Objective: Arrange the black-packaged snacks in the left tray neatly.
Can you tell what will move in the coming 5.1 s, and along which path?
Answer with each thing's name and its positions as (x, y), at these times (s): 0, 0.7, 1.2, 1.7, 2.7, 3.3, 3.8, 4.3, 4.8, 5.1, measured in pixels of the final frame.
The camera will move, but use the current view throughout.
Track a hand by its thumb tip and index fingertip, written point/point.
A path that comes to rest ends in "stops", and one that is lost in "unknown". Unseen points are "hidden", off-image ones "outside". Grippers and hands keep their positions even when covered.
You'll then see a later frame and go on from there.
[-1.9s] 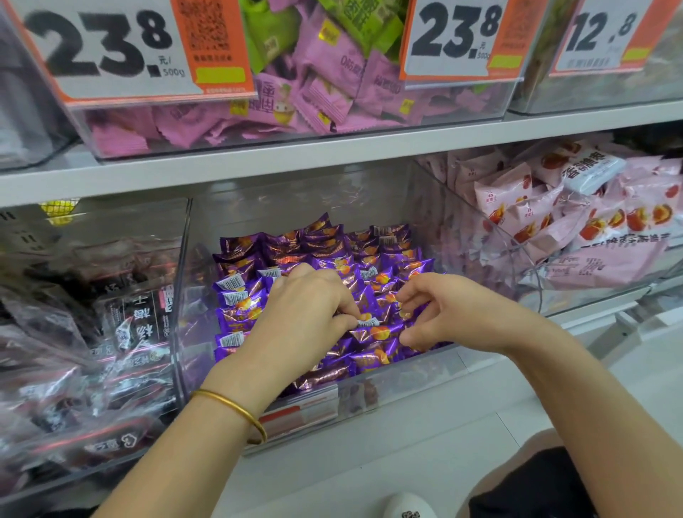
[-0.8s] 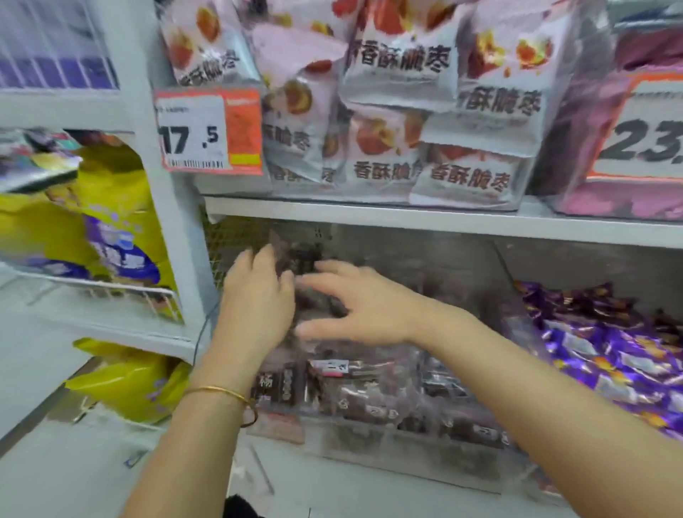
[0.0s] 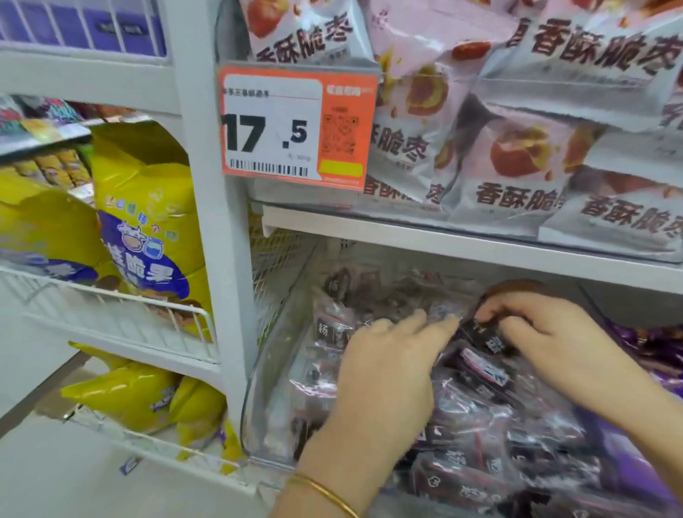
black snack packet: (486, 361) (515, 347) (538, 355) (532, 360) (478, 446) stops
black snack packet: hidden hidden hidden hidden (558, 379) (617, 337) (608, 337) (554, 333) (542, 333) (514, 326)
left hand: (417, 381)/(453, 324) (387, 345)/(387, 270) (529, 464)/(520, 391) (417, 399)/(433, 383) (523, 381)/(509, 346) (555, 327)/(513, 285) (487, 333)/(473, 303) (494, 333)/(485, 306) (491, 327)/(485, 310) (488, 328)/(484, 310)
right hand: (493, 317)/(468, 318) (496, 350)/(491, 308) (518, 347)/(526, 299) (515, 353)/(524, 306) (611, 363)/(603, 317) (579, 367)/(575, 340) (585, 349)/(604, 337) (540, 298)/(539, 306) (569, 305)/(544, 295) (518, 323)/(519, 298)

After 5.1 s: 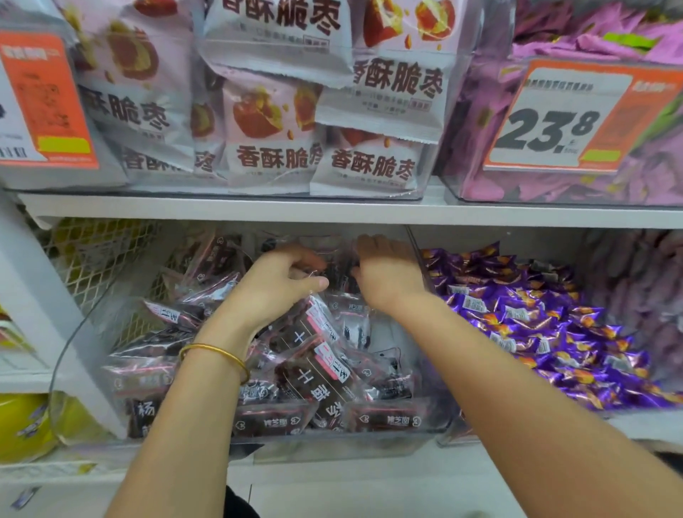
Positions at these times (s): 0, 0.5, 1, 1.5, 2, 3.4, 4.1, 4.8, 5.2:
black snack packet: (346, 272) (339, 273) (368, 255) (368, 255) (368, 255) hidden hidden hidden hidden
black snack packet: (350, 323) (350, 323) (356, 324) (369, 297) (372, 295) hidden hidden hidden hidden
black snack packet: (374, 374) (374, 374) (374, 374) (374, 374) (379, 373) (362, 284) (362, 311) hidden hidden
black snack packet: (302, 329) (302, 329) (302, 329) (302, 329) (302, 329) (302, 329) (327, 319) (351, 308) (374, 314)
left hand: (327, 278)/(325, 262) (323, 283)/(325, 265) (322, 283)/(325, 263) (319, 279)/(322, 265) (331, 280)/(311, 309) (321, 288)/(307, 252) (375, 283)/(375, 274) (322, 300)/(319, 296) (339, 332)/(320, 345)
right hand: (362, 268)/(364, 245) (365, 266)/(350, 257) (356, 328)/(365, 305) (384, 275)/(382, 246) (391, 374)/(359, 334) (393, 281)/(394, 273) (364, 322)/(361, 299) (369, 289)/(367, 248) (399, 282)/(364, 266)

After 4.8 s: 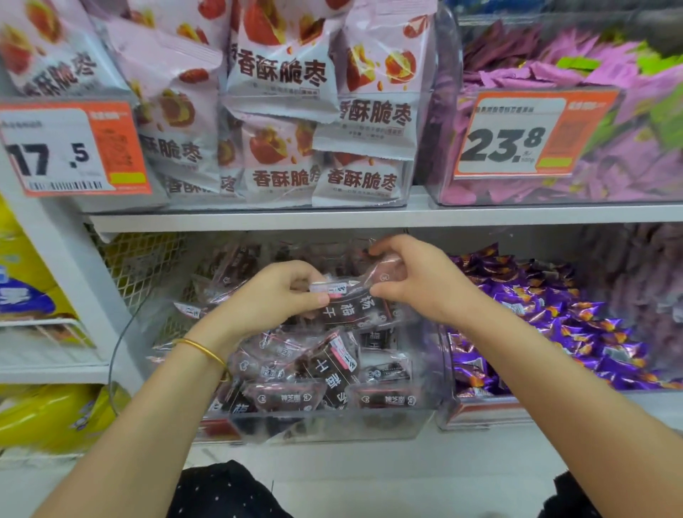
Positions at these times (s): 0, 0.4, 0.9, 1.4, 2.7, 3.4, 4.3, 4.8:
black snack packet: (331, 365) (331, 365) (332, 370) (332, 369) (346, 360) (355, 334) (368, 347) (385, 348)
black snack packet: (352, 302) (371, 305) (372, 309) stops
left hand: (328, 297)/(326, 294) (343, 324)/(327, 335) (330, 355)/(334, 341) (324, 358)/(327, 343) (345, 343)/(348, 339) (328, 314)/(330, 314) (375, 377)/(355, 310) (404, 362)/(368, 312)
right hand: (367, 286)/(365, 250) (393, 279)/(362, 266) (378, 309)/(359, 300) (397, 354)/(399, 360) (368, 350)/(363, 323) (367, 344)/(370, 308) (407, 293)/(379, 294) (430, 290)/(396, 280)

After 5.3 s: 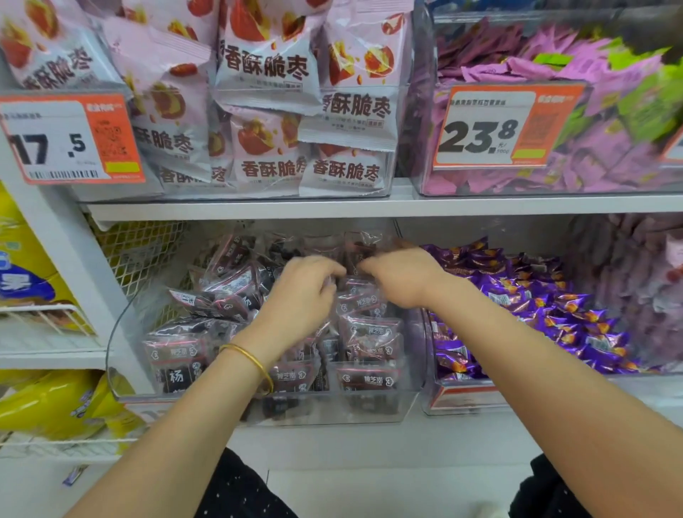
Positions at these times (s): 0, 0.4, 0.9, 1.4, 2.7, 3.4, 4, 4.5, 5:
black snack packet: (303, 286) (303, 286) (303, 286) (303, 286) (282, 292) (296, 299) (298, 298) (298, 297) (304, 292)
left hand: (328, 276)/(342, 262) (340, 266)/(340, 263) (342, 274)/(345, 276) (353, 237)/(355, 236) (299, 286)/(279, 301) (313, 285)/(320, 274) (312, 292)/(305, 281) (324, 283)/(312, 289) (307, 254)/(310, 262)
right hand: (382, 273)/(361, 266) (367, 263)/(362, 232) (367, 285)/(361, 261) (365, 276)/(377, 259) (351, 264)/(330, 260) (323, 315)/(334, 302) (322, 313)/(334, 303) (322, 313)/(334, 302) (327, 304)/(342, 301)

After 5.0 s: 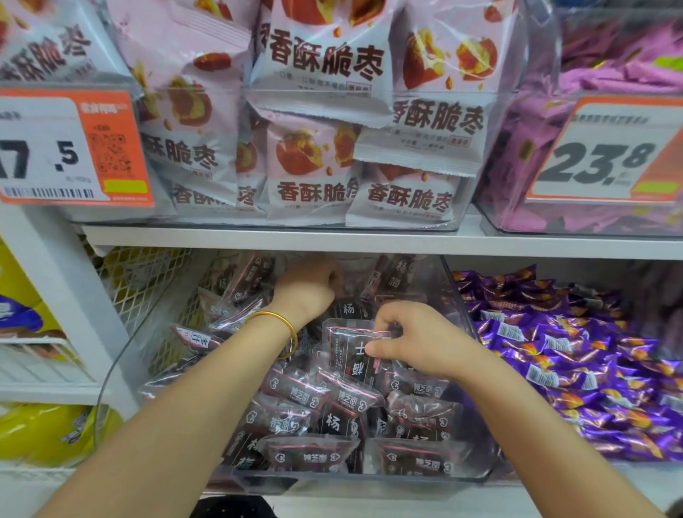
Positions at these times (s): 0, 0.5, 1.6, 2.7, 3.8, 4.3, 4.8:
black snack packet: (350, 352) (352, 351) (356, 351) (396, 303) (394, 292) hidden hidden
left hand: (333, 278)/(336, 287) (353, 248)/(346, 238) (393, 295)/(403, 281) (343, 330)/(345, 311) (353, 286)/(355, 284) (339, 262)/(342, 275) (350, 332)/(338, 313)
right hand: (361, 345)/(378, 342) (360, 348)/(381, 338) (361, 349)/(375, 334) (408, 296)/(423, 274) (399, 300)/(400, 277) (340, 340)/(369, 308) (342, 353)/(347, 306)

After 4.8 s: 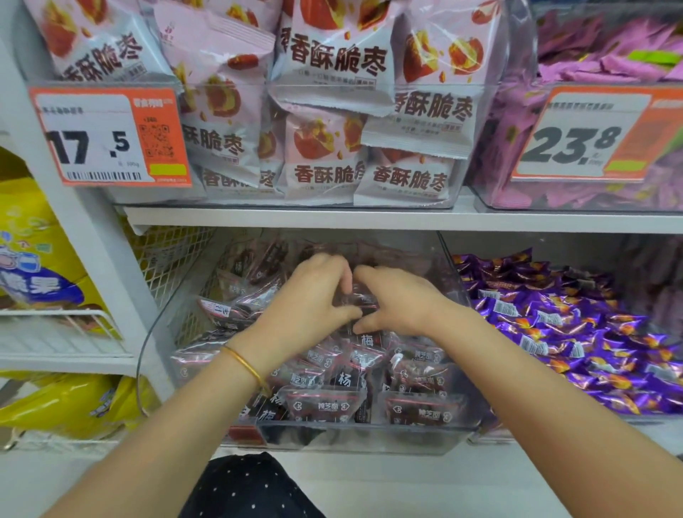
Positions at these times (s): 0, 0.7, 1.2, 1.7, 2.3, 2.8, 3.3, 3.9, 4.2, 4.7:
black snack packet: (361, 315) (374, 303) (362, 321) (363, 320) (359, 326) (359, 332) (360, 330) (342, 324) (342, 324) (335, 333)
left hand: (357, 305)/(346, 287) (358, 329)/(358, 334) (351, 322)/(344, 315) (355, 373)/(345, 373) (359, 339)/(354, 272) (348, 349)/(356, 314) (348, 338)/(360, 306) (327, 314)/(328, 276) (322, 357)/(330, 319) (316, 365)/(306, 357)
right hand: (349, 325)/(354, 284) (372, 317)/(365, 261) (355, 362)/(354, 274) (363, 348)/(354, 273) (365, 319)/(347, 305) (323, 303)/(347, 303) (374, 261)/(366, 249) (341, 264)/(340, 255) (345, 312)/(340, 257) (338, 330)/(343, 311)

